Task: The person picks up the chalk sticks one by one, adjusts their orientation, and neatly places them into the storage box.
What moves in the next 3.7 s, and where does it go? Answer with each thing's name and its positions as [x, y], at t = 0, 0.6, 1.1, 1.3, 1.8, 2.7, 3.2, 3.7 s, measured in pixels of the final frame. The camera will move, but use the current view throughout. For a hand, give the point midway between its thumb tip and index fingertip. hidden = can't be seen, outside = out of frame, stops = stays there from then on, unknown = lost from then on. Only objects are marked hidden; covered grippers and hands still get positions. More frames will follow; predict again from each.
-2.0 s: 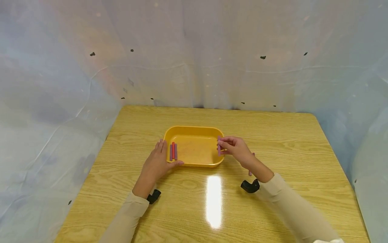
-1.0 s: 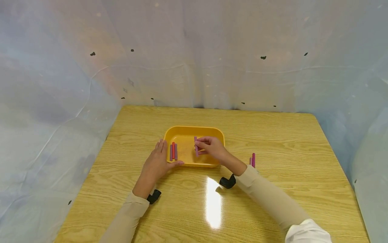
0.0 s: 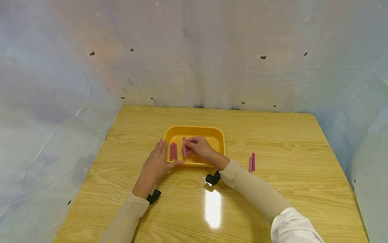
right hand: [181, 143] [177, 146] [177, 147] [177, 147] [176, 148] [175, 149] [176, 148] [177, 145]

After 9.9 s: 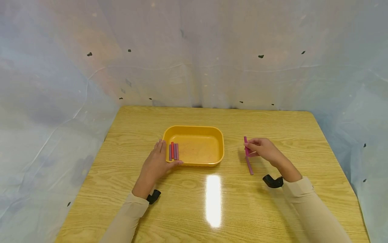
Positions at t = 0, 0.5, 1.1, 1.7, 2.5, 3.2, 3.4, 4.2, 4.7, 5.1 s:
magenta chalk stick: [246, 146] [236, 143] [214, 143] [200, 145] [187, 149] [182, 150] [181, 151] stops
right hand: [244, 145] [233, 142] [211, 142] [197, 145] [183, 148] [178, 151] stops

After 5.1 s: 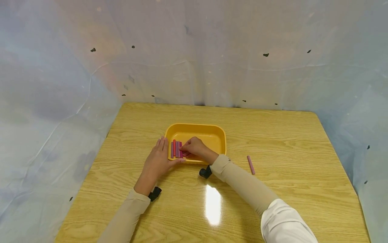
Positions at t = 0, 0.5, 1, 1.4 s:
right hand: [178, 151] [179, 150] [188, 145] [199, 141]

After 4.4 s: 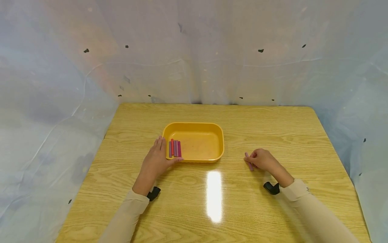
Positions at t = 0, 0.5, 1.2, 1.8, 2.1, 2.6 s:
light pink chalk stick: [249, 161] [250, 161] [248, 151] [240, 143] [232, 141] [217, 139]
right hand: [247, 162] [248, 162] [246, 150] [238, 142] [229, 140] [214, 138]

